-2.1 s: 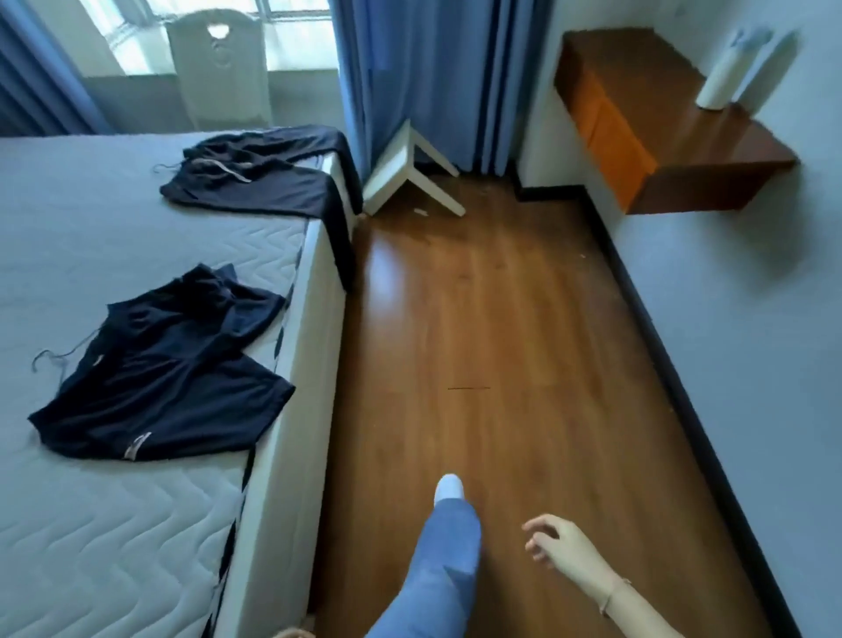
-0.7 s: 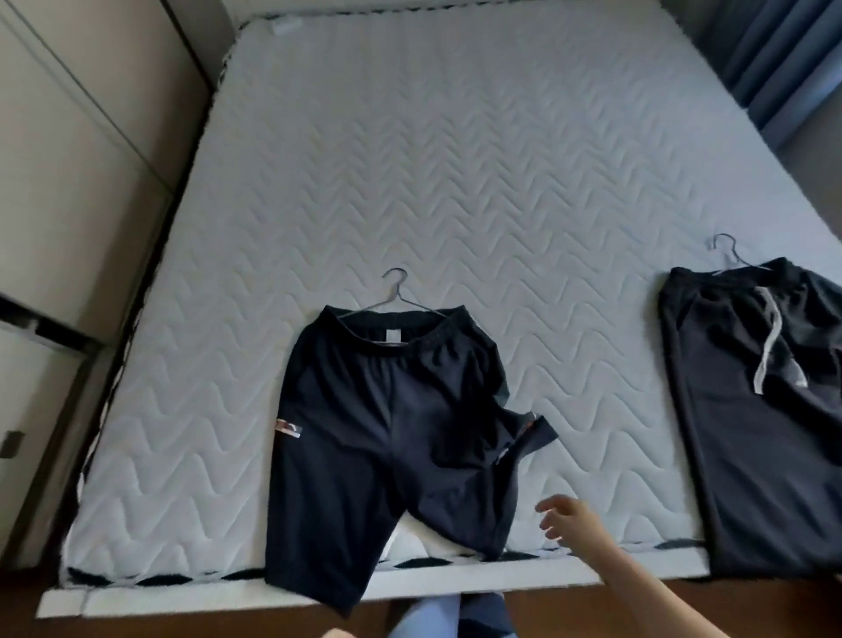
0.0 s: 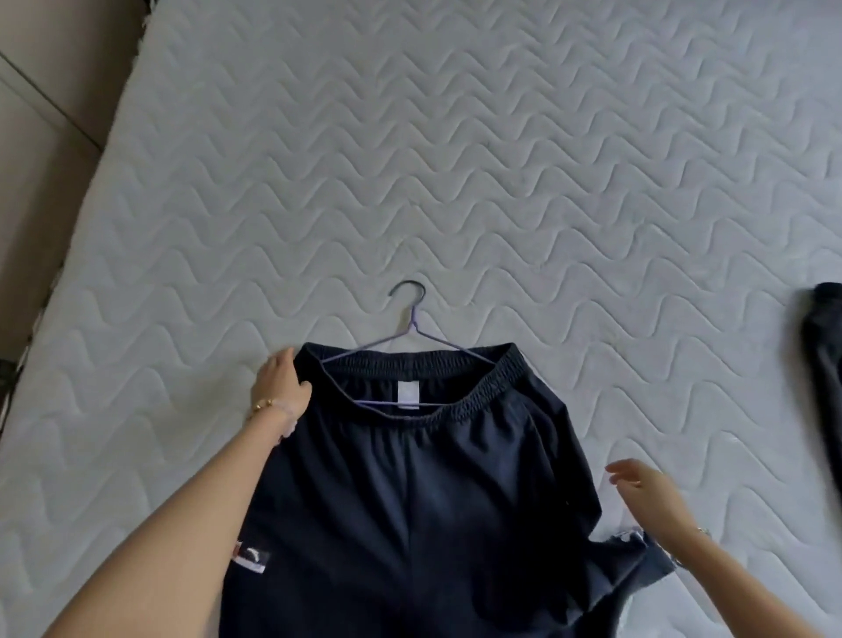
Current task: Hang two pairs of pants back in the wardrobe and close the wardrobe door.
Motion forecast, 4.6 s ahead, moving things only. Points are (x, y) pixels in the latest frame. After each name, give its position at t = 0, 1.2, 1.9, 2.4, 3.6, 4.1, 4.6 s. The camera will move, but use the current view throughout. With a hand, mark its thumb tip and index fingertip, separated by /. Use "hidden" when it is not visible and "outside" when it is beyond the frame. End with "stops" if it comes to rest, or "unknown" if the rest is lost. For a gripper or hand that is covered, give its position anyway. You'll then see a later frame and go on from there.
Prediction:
navy shorts on a purple hanger: (410, 506) hidden hidden hidden outside outside outside
black drawstring pants on a purple hanger: (829, 368) (829, 368) (829, 368) (829, 368) (823, 461) outside outside
right hand: (625, 492)/(603, 479) outside outside outside outside outside outside

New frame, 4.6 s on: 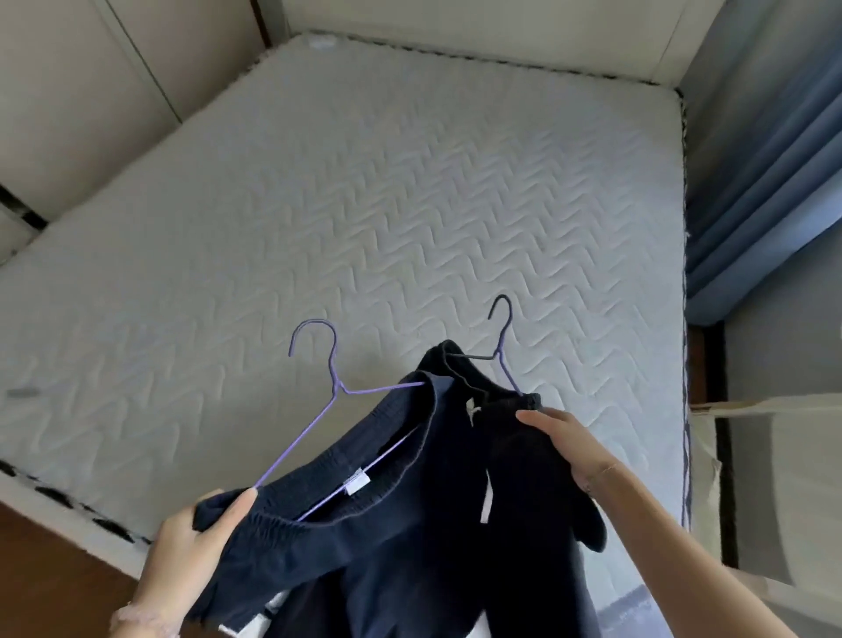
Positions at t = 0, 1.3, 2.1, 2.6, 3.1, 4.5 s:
navy shorts on a purple hanger: (342, 533) hidden outside outside outside outside
black drawstring pants on a purple hanger: (520, 526) outside outside outside outside outside
right hand: (517, 420)/(508, 427) outside outside outside outside outside

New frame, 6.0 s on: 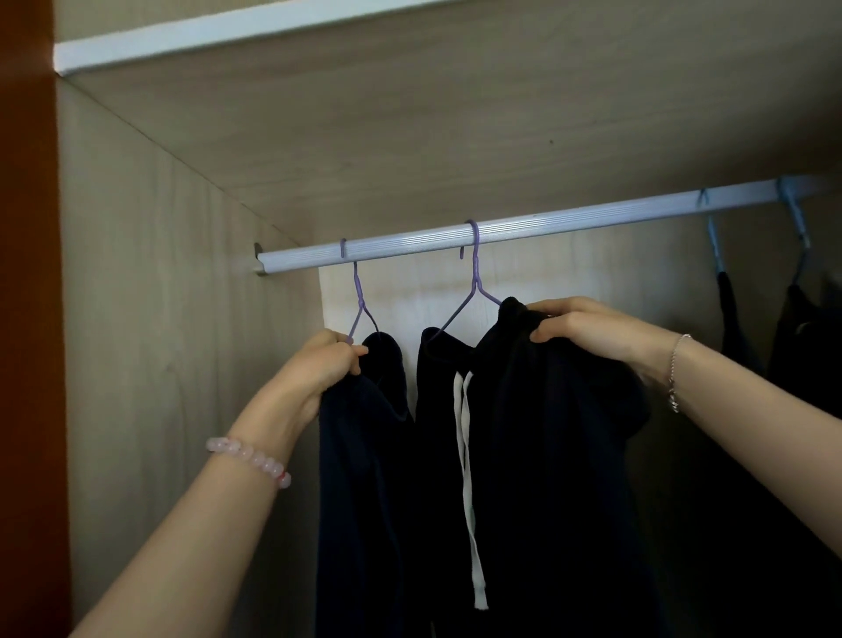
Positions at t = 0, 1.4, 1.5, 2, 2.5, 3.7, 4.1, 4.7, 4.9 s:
navy shorts on a purple hanger: (366, 500) (376, 423) stops
black drawstring pants on a purple hanger: (533, 487) (612, 464) (612, 464) (580, 454) (570, 442) (532, 466) (530, 455) (539, 452) (543, 453)
black logo T-shirt on a blue hanger: (743, 460) (743, 460) (743, 460) outside (749, 430) (723, 440) stops
gray T-shirt on a blue hanger: (809, 368) (809, 368) (809, 368) (809, 368) (809, 368) outside outside outside outside
left hand: (350, 371)/(362, 352) (481, 309)/(478, 289) (539, 297)/(531, 285) (577, 316)/(561, 301) (570, 332)/(575, 308) (511, 331)/(541, 320) (515, 333)/(547, 320) (529, 336)/(552, 310) (540, 330)/(540, 301)
right hand: (531, 339)/(505, 328) (679, 294)/(679, 251) (702, 306)/(719, 246) (772, 304)/(761, 313) (690, 333)/(656, 339) outside/(826, 316) outside/(806, 312) (839, 318)/(786, 317) outside/(789, 320)

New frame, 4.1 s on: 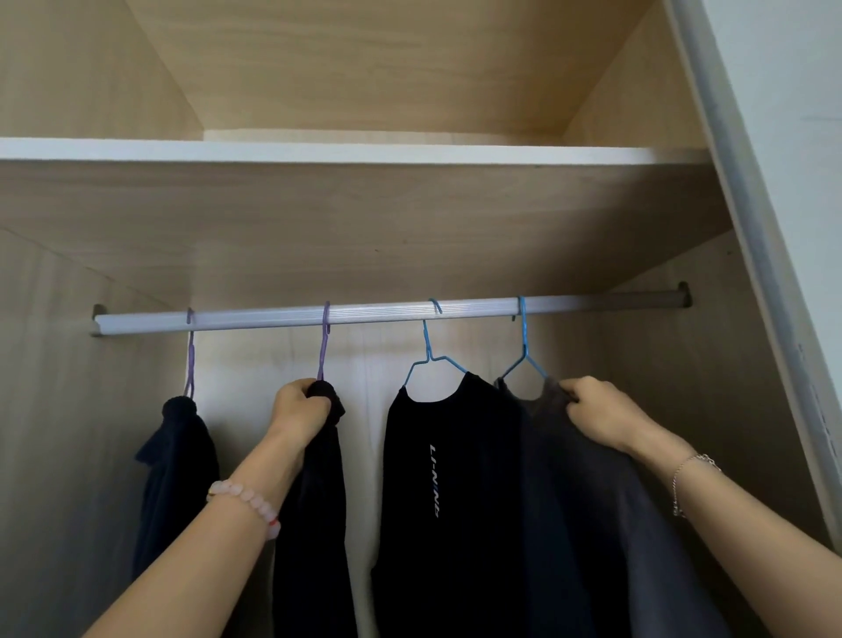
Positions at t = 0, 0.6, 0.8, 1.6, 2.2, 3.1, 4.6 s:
black drawstring pants on a purple hanger: (313, 526) (316, 523) (323, 524) (415, 616) (415, 616) hidden hidden
gray T-shirt on a blue hanger: (618, 520) (613, 525) (612, 531) (687, 577) (687, 577) hidden hidden
white sliding wardrobe door: (783, 210) (783, 210) (783, 210) (783, 210) outside outside outside
left hand: (319, 410)/(341, 401) (327, 414)/(339, 393) (336, 409)/(339, 384) outside outside outside outside
right hand: (574, 404)/(552, 403) (561, 410)/(538, 406) (562, 414)/(539, 409) outside outside outside outside

